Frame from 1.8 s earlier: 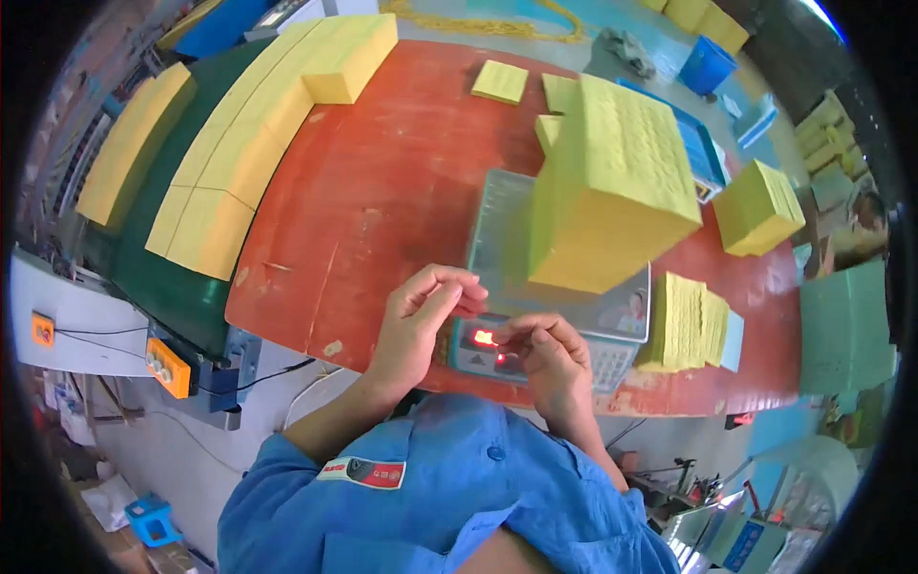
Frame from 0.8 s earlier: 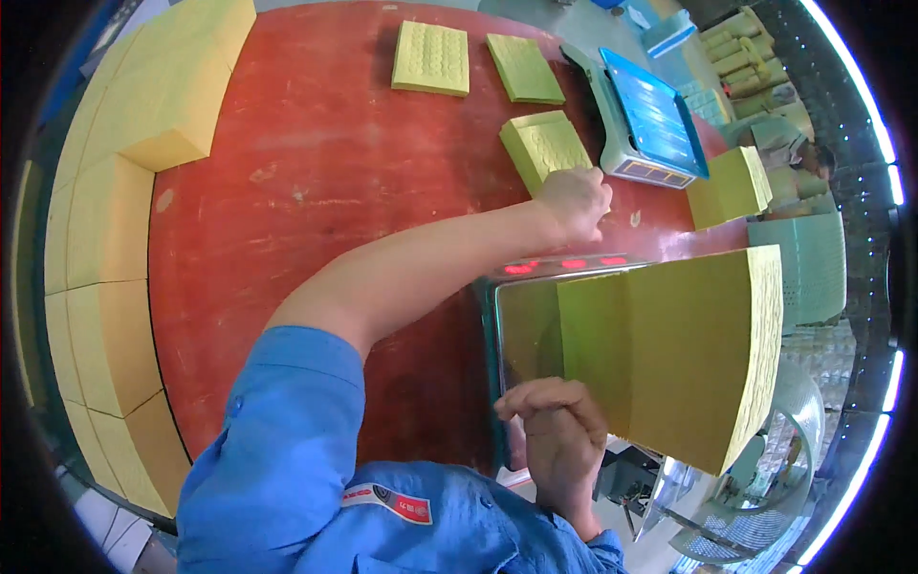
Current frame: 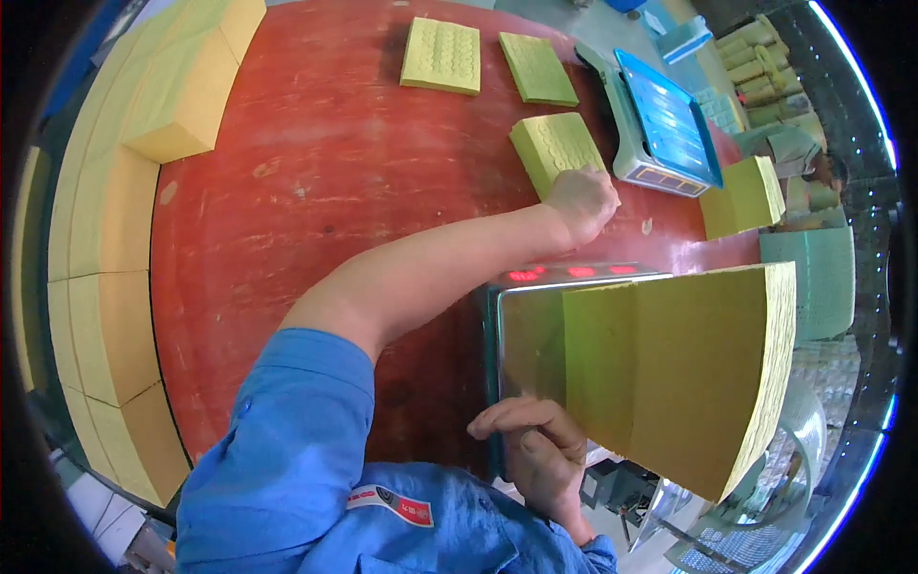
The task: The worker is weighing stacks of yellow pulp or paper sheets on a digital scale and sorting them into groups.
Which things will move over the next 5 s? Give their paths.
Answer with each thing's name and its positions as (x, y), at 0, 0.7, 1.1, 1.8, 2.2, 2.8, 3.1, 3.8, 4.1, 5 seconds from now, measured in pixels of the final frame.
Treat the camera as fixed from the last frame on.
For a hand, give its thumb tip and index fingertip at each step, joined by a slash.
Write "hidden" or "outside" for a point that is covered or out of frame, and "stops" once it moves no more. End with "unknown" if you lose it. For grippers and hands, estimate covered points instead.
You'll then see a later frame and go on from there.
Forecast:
thin bundle of yellow sheets: (561, 149) (599, 163) (437, 449) (407, 502) (400, 525) (814, 380) (766, 315) (764, 327) (770, 349) hidden
left hand: (596, 210)/(595, 207) (560, 206)/(555, 199) (408, 487)/(401, 474) (378, 511)/(373, 491) (378, 538)/(365, 518) (818, 425)/(794, 397) (752, 332)/(718, 336) (778, 348)/(734, 371) (774, 379)/(724, 396) outside
right hand: (526, 438)/(498, 425) (562, 386)/(534, 337) (473, 446)/(455, 410) (436, 475)/(424, 467) (451, 506)/(444, 498) (827, 358)/(841, 292) (778, 287)/(785, 232) (766, 269)/(763, 235) (777, 286)/(770, 255) (685, 469)/(684, 465)

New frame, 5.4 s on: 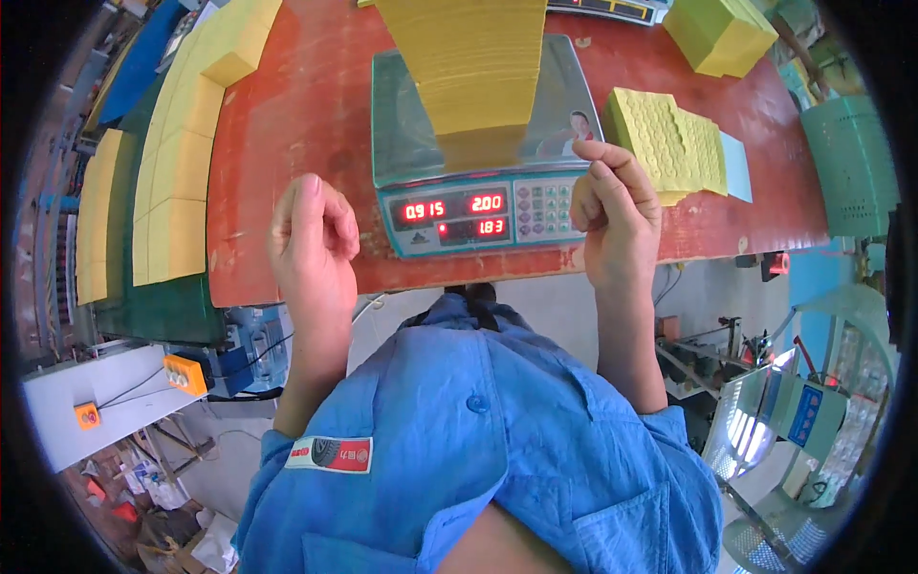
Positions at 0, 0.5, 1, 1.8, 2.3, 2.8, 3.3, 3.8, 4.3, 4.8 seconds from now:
tall yellow paper stack: (470, 65) (470, 65) (470, 65) (470, 65) (470, 65) (470, 65) (470, 65) (470, 65) (470, 65) (448, 67)
few embossed yellow sheets: hidden outside outside (322, 178) outside (485, 15) hidden hidden hidden hidden
left hand: (304, 180)/(331, 219) outside outside (308, 200)/(323, 186) (417, 5)/(424, 5) (483, 19)/(489, 16) (428, 31)/(436, 36) (293, 80)/(297, 90) outside/(362, 1) (387, 2)/(416, 18)
right hand: (595, 167)/(579, 155) (558, 177)/(544, 168) (553, 190)/(535, 183) (377, 209)/(368, 169) (418, 208)/(405, 176) (405, 211)/(398, 193) (422, 233)/(417, 214) (586, 234)/(572, 216) (554, 57)/(541, 49) (525, 71)/(513, 73)

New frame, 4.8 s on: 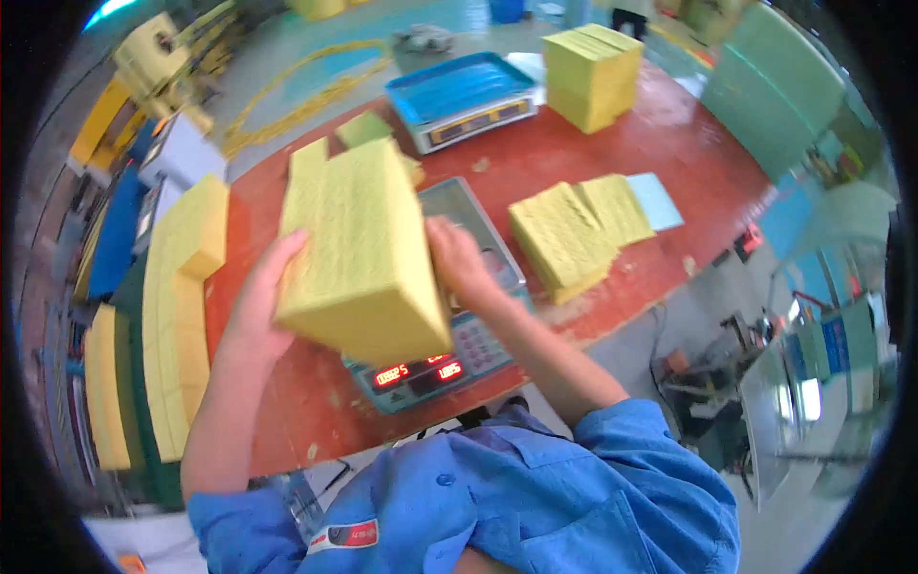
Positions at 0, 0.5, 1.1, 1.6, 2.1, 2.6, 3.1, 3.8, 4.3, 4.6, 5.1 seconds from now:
tall yellow paper stack: (366, 251) (368, 273) (583, 155) (681, 124) (710, 99) (710, 82) stops
left hand: (297, 227)/(326, 223) (287, 243)/(316, 245) (475, 120)/(477, 120) (688, 103)/(679, 116) (718, 85)/(702, 93) (716, 69)/(707, 82) (714, 160)/(698, 161) (333, 473)/(340, 444) (198, 436)/(212, 426) (173, 310)/(173, 307) (210, 192)/(208, 188)
right hand: (431, 224)/(425, 225) (445, 329)/(431, 342) (661, 192)/(634, 192) (703, 149)/(692, 152) (714, 141)/(721, 136) (713, 121)/(720, 117) (729, 160)/(722, 155) (462, 386)/(447, 397) (340, 463)/(333, 461) (312, 425)/(301, 414) (325, 418)/(333, 406)

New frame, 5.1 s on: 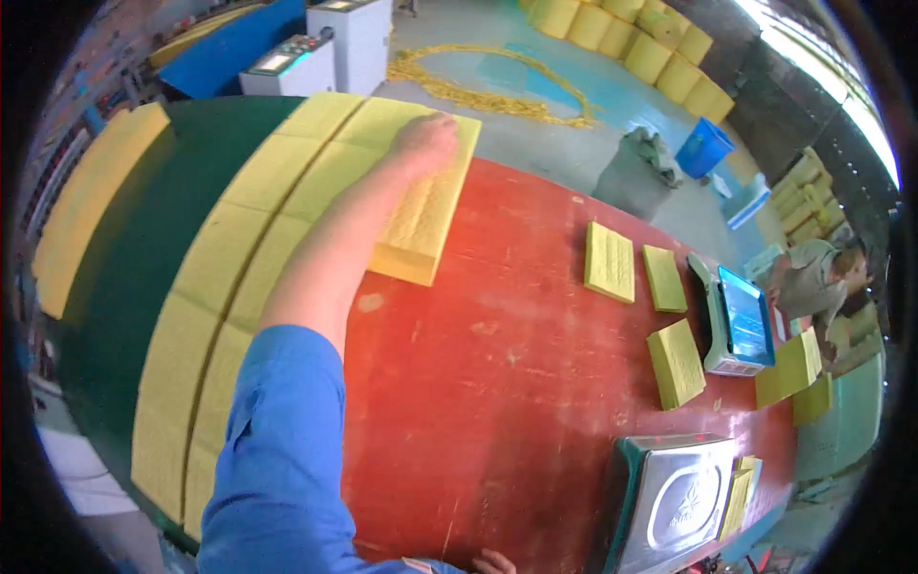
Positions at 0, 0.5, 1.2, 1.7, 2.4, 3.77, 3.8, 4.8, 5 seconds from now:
short yellow paper stack: (413, 230) (425, 249) (523, 404) (519, 562) outside (719, 532) (716, 533) (716, 556) (716, 556)
short yellow paper stack: (445, 149) (457, 165) (555, 289) (556, 446) (545, 512) (545, 512) (545, 512) outside outside
left hand: (454, 139)/(450, 127) (474, 139)/(461, 125) (582, 284)/(565, 248) (584, 443)/(568, 405) outside (595, 522)/(581, 503) (589, 515)/(574, 491) outside outside
right hand: (479, 570)/(486, 555) outside/(476, 563) (475, 562)/(472, 554) outside outside (726, 522)/(729, 514) (725, 524)/(729, 515) outside outside

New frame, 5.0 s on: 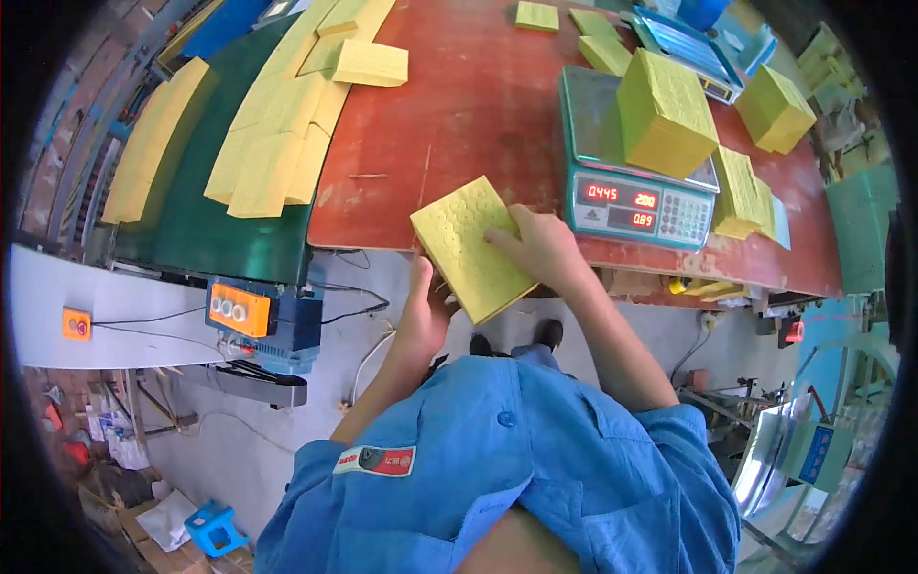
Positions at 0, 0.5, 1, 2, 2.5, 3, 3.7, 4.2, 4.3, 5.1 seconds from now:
short yellow paper stack: (666, 115) (666, 115) (666, 115) (666, 115) (664, 147) (651, 127) stops
short yellow paper stack: (473, 250) (483, 259) (692, 58) (660, 63) (674, 67) (666, 47) (680, 58) stops
left hand: (420, 257)/(439, 244) (432, 249)/(462, 238) (690, 11)/(683, 28) (649, 15)/(644, 36) (625, 34)/(631, 50) (621, 30)/(642, 43) (501, 217)/(533, 232) (544, 203)/(572, 221) (545, 200)/(571, 218) (606, 131)/(612, 135)
right hand: (488, 238)/(513, 228) (556, 255)/(543, 244) (728, 75)/(712, 75) (698, 81)/(685, 79) (707, 95)/(688, 85) (699, 73)/(665, 62) (671, 299)/(652, 283) (663, 286)/(646, 272) (666, 281)/(648, 268) (709, 260)/(697, 255)

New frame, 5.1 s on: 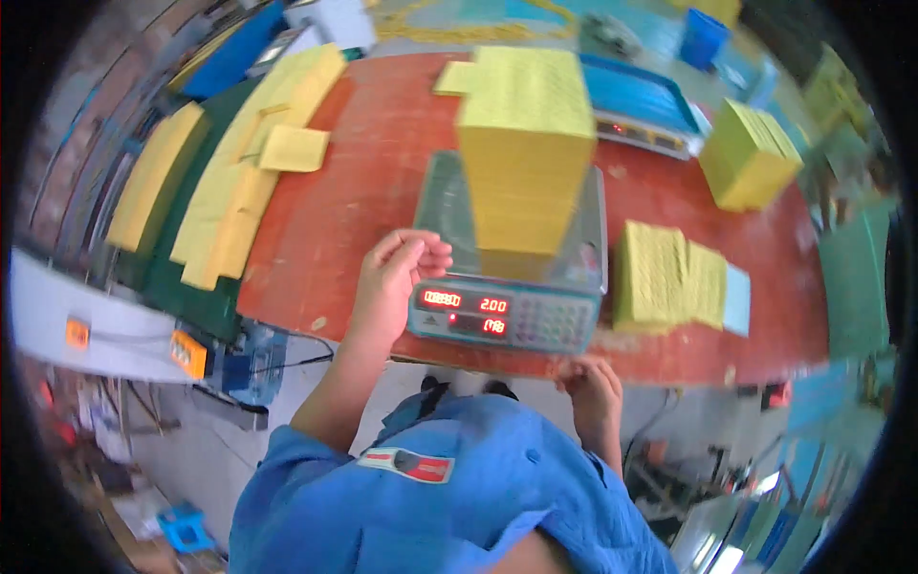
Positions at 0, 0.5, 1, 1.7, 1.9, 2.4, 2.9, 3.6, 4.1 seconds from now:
few embossed yellow sheets: hidden (504, 108) (504, 108) (523, 116) (519, 103) (412, 146) (437, 345) (532, 50) (533, 82)
left hand: (418, 244)/(436, 244) (389, 140)/(398, 140) (541, 139)/(541, 139) (549, 148)/(548, 147) (538, 122)/(537, 125) (386, 166)/(391, 170) (418, 397)/(416, 371) (463, 54)/(467, 69) (483, 79)/(481, 95)
right hand: (589, 367)/(574, 361) (595, 360)/(581, 369) (613, 382)/(595, 392) (608, 376)/(592, 386) (606, 374)/(589, 384) (538, 360)/(514, 370) (469, 364)/(457, 342) (576, 74)/(590, 55) (581, 100)/(595, 87)

